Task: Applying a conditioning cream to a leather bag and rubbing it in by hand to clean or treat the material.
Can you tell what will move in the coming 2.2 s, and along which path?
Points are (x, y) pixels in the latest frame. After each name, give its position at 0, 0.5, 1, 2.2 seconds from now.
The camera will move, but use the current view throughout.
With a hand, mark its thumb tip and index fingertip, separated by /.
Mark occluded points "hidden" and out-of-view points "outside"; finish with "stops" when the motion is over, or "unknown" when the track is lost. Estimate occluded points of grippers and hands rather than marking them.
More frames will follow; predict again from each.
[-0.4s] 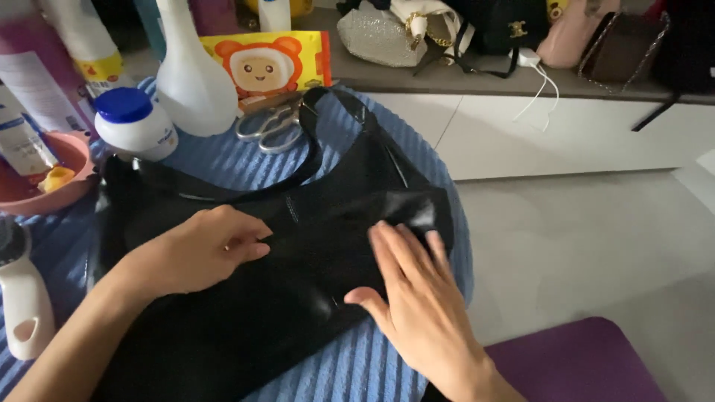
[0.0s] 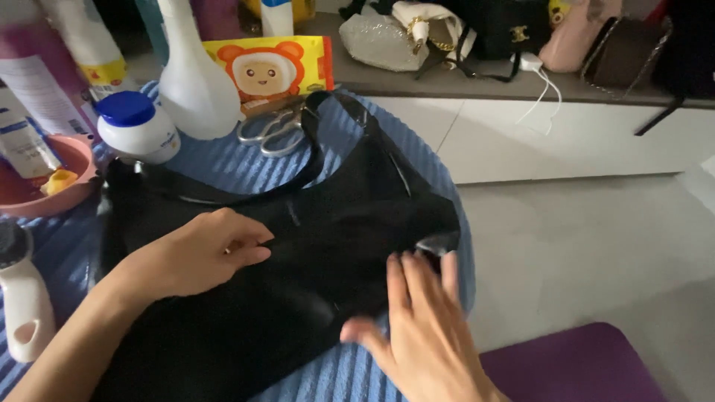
right hand: (346, 314)/(399, 243) (388, 297)/(435, 245) (371, 306)/(398, 256) (317, 354)/(328, 297)

